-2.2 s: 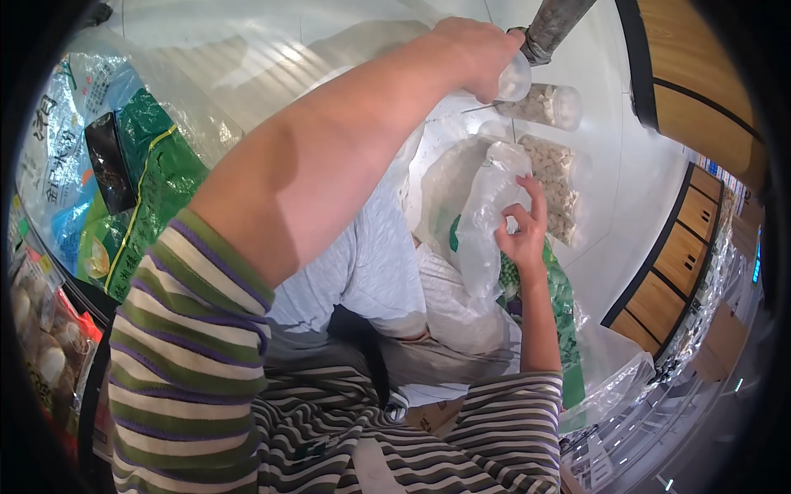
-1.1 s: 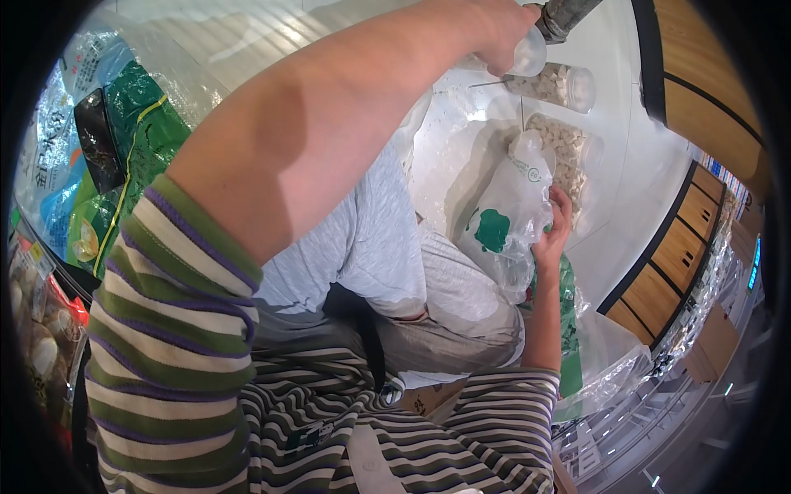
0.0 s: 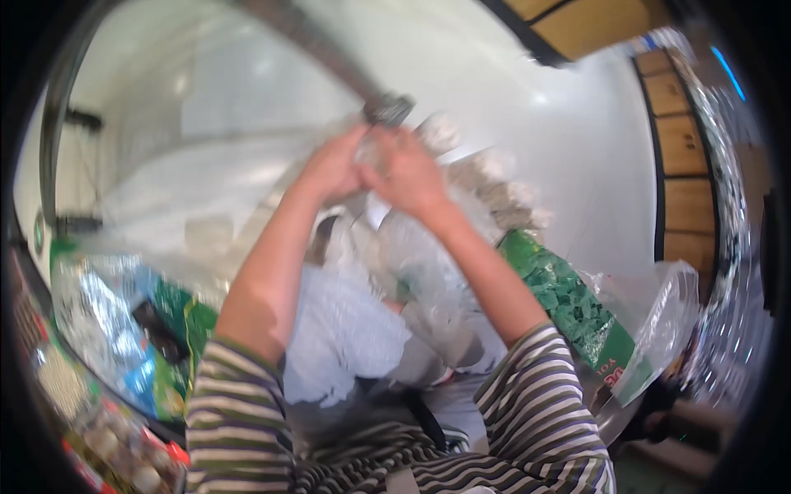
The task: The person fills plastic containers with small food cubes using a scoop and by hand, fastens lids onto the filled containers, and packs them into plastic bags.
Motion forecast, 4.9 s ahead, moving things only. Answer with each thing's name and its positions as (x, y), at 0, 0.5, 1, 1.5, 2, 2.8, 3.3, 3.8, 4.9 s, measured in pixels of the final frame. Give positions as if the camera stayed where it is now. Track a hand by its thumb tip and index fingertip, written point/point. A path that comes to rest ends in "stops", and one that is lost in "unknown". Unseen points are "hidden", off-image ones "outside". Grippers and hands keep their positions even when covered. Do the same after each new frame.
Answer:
clear plastic container of white food cubes: (366, 158) (412, 169) (490, 278) (477, 299) (475, 292) (494, 282) (501, 283) (483, 231) (453, 191)
translucent plastic scoop: hidden hidden hidden hidden hidden hidden (526, 287) (470, 246) (585, 188)
left hand: (369, 172)/(370, 127) (419, 207)/(422, 150) (479, 304)/(489, 247) (460, 285)/(464, 254) (453, 304)/(454, 248) (476, 307)/(478, 241) (500, 318)/(508, 254) (489, 265)/(487, 207) (457, 211)/(449, 157)
right hand: (365, 167)/(380, 127) (404, 175)/(438, 152) (494, 292)/(518, 262) (510, 318)/(529, 286) (497, 319)/(514, 285) (507, 307)/(529, 266) (544, 245)/(514, 252) (493, 262)/(497, 256) (565, 255)/(563, 237)

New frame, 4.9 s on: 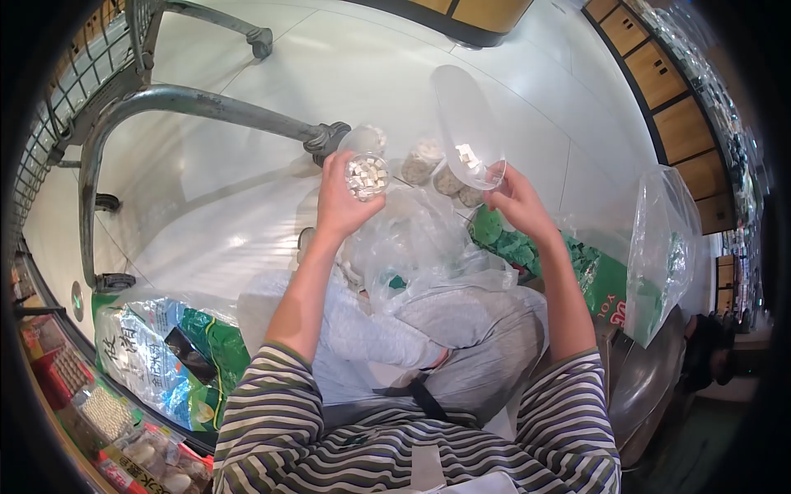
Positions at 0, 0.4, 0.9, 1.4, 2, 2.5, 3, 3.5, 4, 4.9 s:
clear plastic container of white food cubes: (366, 178) (377, 188) (385, 201) (394, 197) (367, 182) (407, 211) (425, 233) (417, 224) stops
translucent plastic scoop: (468, 127) (444, 176) (445, 175) (465, 149) (452, 223) (442, 220) hidden hidden hidden hidden
left hand: (378, 193)/(352, 154) (388, 205)/(368, 160) (396, 219)/(385, 171) (400, 218)/(383, 168) (392, 192)/(367, 152) (418, 235)/(415, 187) (430, 259)/(435, 214) (427, 247)/(422, 204) (421, 244)/(417, 199) (419, 245)/(415, 202)
right hand: (492, 197)/(485, 182) (524, 192)/(524, 183) (529, 168)/(523, 157) (559, 159)/(553, 143) (478, 246)/(482, 244) (446, 211)/(446, 204) (456, 199)/(447, 182) (418, 231)/(425, 195) (436, 225)/(441, 194) (425, 238)/(427, 200)

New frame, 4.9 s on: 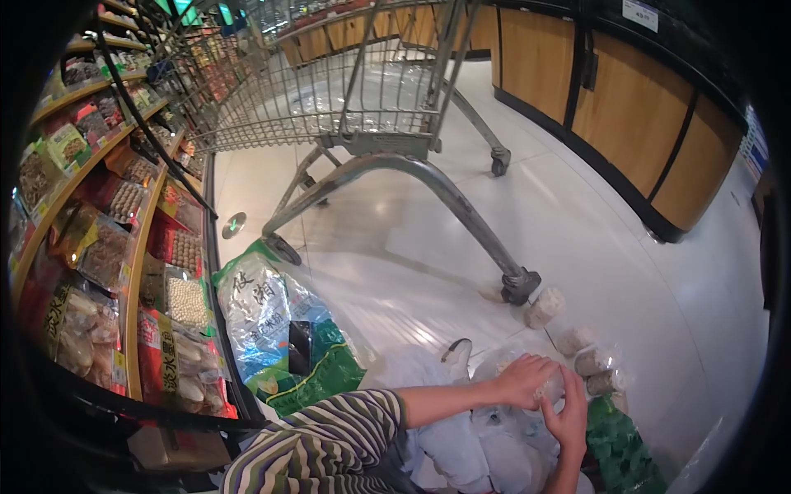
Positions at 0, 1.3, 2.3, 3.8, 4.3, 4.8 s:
clear plastic container of white food cubes: (550, 384) (484, 297) (457, 290) (457, 290) (457, 290) hidden
translucent plastic scoop: hidden (535, 372) (581, 355) (569, 395) (392, 364) (546, 402)
thin clear plastic bag with green logo: (509, 368) (509, 368) (510, 391) (517, 384) stops
left hand: (538, 400)/(556, 367) (488, 304)/(481, 266) (470, 385)/(492, 367) (534, 436)/(531, 445) (370, 412)/(390, 354) (512, 461)/(509, 442)
right hand: (547, 397)/(566, 369) (548, 412)/(549, 405) (603, 385)/(598, 386) outside outside outside

